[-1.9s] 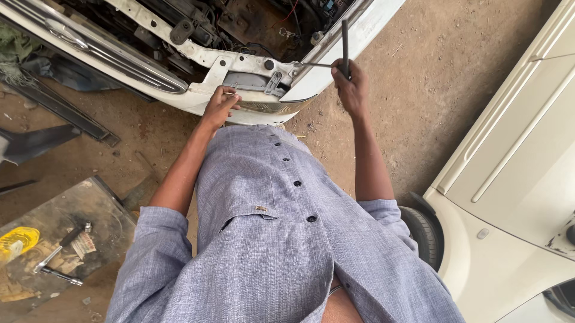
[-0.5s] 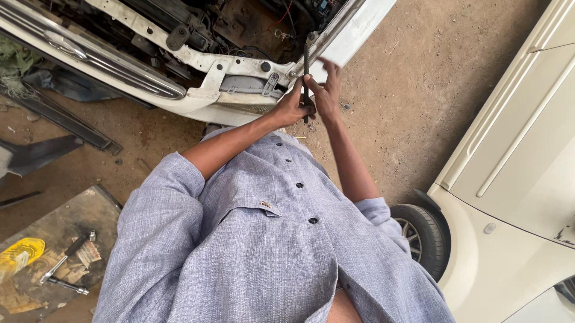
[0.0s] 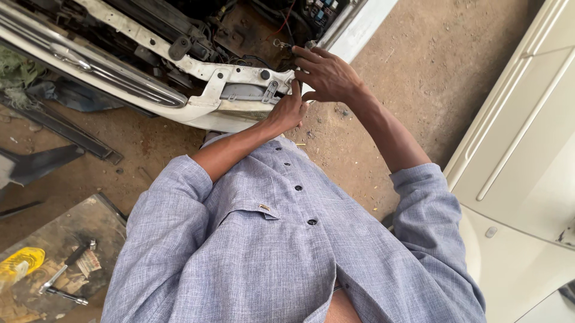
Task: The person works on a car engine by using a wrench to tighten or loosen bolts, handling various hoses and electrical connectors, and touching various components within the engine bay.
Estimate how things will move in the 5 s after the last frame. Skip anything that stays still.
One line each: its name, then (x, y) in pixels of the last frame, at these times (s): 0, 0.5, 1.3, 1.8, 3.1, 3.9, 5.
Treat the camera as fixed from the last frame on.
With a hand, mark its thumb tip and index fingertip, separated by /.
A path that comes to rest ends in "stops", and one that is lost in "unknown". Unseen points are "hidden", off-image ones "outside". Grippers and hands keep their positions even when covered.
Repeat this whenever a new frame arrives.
T-handle socket wrench: (299, 83) (301, 78) (302, 94) (403, 36) (414, 21) outside (365, 15)
left hand: (304, 103)/(292, 79) (287, 97)/(301, 70) (298, 81)/(317, 50) (233, 115)/(225, 94) (232, 128)/(226, 115) (387, 59)/(370, 45) (361, 22)/(356, 8)
right hand: (301, 102)/(295, 73) (296, 96)/(310, 78) (304, 100)/(310, 101) (409, 34)/(411, 36) (417, 20)/(422, 20) outside/(365, 6) (352, 31)/(371, 1)

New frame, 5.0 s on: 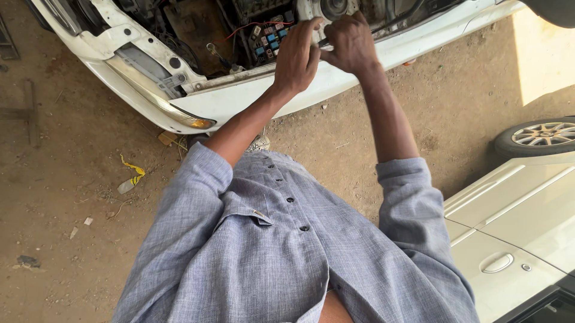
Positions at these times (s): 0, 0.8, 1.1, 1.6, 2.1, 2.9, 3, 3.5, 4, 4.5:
T-handle socket wrench: (323, 42) (321, 42) (321, 41) (313, 51) (295, 52) (245, 106) (236, 108) (158, 132) (169, 153) (161, 165)
thin red wire: (251, 24) (251, 24) (251, 24) (251, 24) (251, 24) (251, 24) (251, 24) (251, 24) (251, 24) (264, 56)
left hand: (314, 41)/(315, 24) (322, 38)/(310, 39) (323, 36)/(311, 31) (315, 18)/(305, 27) (212, 104)/(219, 111) (225, 113)/(218, 103) (221, 120)/(219, 120) (158, 145)/(153, 143) (169, 164)/(165, 161) (161, 177)/(158, 176)
right hand: (307, 51)/(335, 42) (315, 39)/(325, 38) (318, 32)/(327, 38) (315, 59)/(323, 66) (301, 64)/(308, 64) (257, 99)/(255, 101) (250, 99)/(245, 102) (266, 41)/(274, 13) (281, 78)/(276, 69) (290, 96)/(285, 94)

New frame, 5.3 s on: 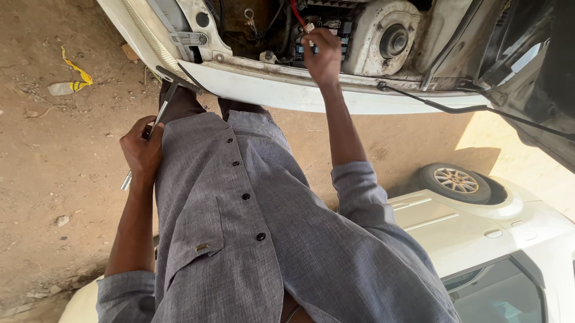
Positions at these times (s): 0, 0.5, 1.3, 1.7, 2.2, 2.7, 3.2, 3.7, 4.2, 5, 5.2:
thin red wire: (297, 14) (418, 44) (405, 25) stops
black fuse box cover: hidden hidden outside outside outside (302, 33) (316, 49) stops
left hand: (159, 124)/(154, 117) (165, 113)/(160, 104) (166, 114)/(161, 105) (164, 118)/(158, 110) (163, 121)/(157, 113) (164, 125)/(158, 115) (162, 126)/(157, 119) (164, 128)/(159, 121) stops
right hand: (307, 39)/(308, 38) (422, 37)/(419, 33) outside outside (334, 16)/outside (304, 37)/(296, 3) (309, 42)/(303, 19) (319, 47)/(315, 14) (320, 77)/(318, 24) (317, 74)/(311, 25) (317, 76)/(308, 27)

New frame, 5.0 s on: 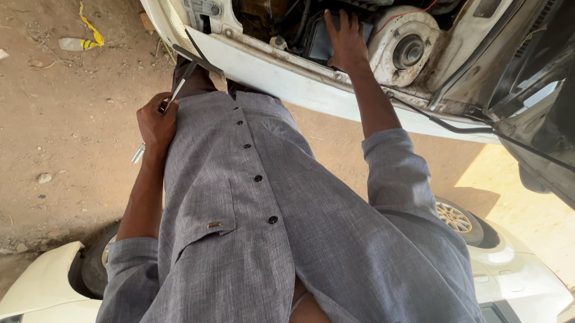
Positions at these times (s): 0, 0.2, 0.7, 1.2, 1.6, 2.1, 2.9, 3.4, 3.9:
T-handle socket wrench: (179, 88) (180, 86) (182, 85) (185, 87) (186, 88) (187, 87) (181, 81) (181, 80) (215, 80)
left hand: (176, 104)/(172, 97) (177, 101)/(172, 94) (178, 100)/(172, 92) (180, 100)/(175, 92) (182, 101)/(177, 93) (182, 101)/(177, 92) (179, 95)/(173, 87) (178, 95)/(172, 88) (206, 90)/(205, 84)
right hand: (331, 65)/(329, 13) (330, 67)/(325, 14) (326, 66)/(320, 13) (329, 61)/(326, 10) (332, 62)/(327, 11) (334, 66)/(330, 15) (331, 54)/(337, 1) (326, 37)/(348, 11) (276, 43)/(274, 38)

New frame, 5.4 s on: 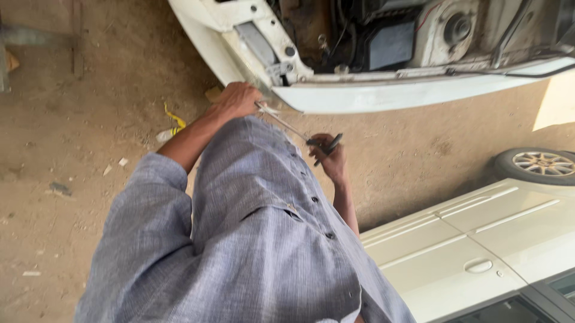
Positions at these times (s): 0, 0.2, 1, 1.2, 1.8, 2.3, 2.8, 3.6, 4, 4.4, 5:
T-handle socket wrench: (301, 136) (294, 132) (263, 76) (252, 35) (255, 7) outside outside outside (307, 59) (274, 4) outside
left hand: (251, 100)/(261, 100) (249, 111)/(247, 106) (209, 58)/(207, 38) (196, 58)/(198, 47) (135, 60)/(133, 56) outside outside outside (130, 26)/(131, 26) outside outside
right hand: (312, 148)/(314, 139) (310, 144)/(311, 137) (258, 82)/(264, 80) (257, 44)/(265, 47) (259, 12)/(269, 18) outside (255, 0)/outside outside (308, 56)/(305, 61) (285, 13)/(278, 10) outside

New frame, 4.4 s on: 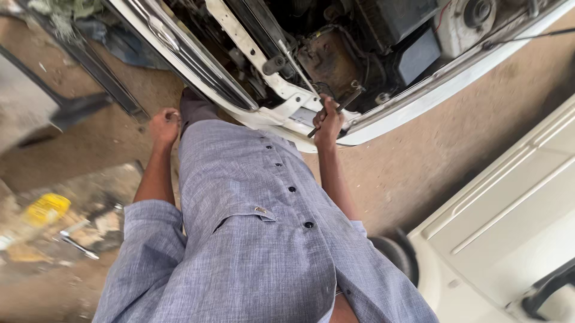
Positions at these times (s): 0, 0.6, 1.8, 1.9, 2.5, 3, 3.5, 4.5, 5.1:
T-handle socket wrench: (316, 94) (299, 28) (295, 21) (296, 19) (261, 3) (277, 17) (274, 0) (279, 5) (264, 1)
left hand: (175, 113)/(176, 111) (94, 45)/(96, 43) (118, 85)/(118, 82) (115, 86)/(116, 83) (121, 34)/(121, 28) (255, 24)/(255, 19) (253, 29)/outside (264, 15)/(256, 24) (256, 42)/(252, 47)
right hand: (329, 100)/(321, 98) (304, 30)/(300, 38) (301, 22)/(299, 26) (302, 20)/(300, 22) (264, 20)/(261, 20) (279, 16)/(312, 19) (274, 16)/(270, 7) (276, 6)/outside (254, 7)/outside

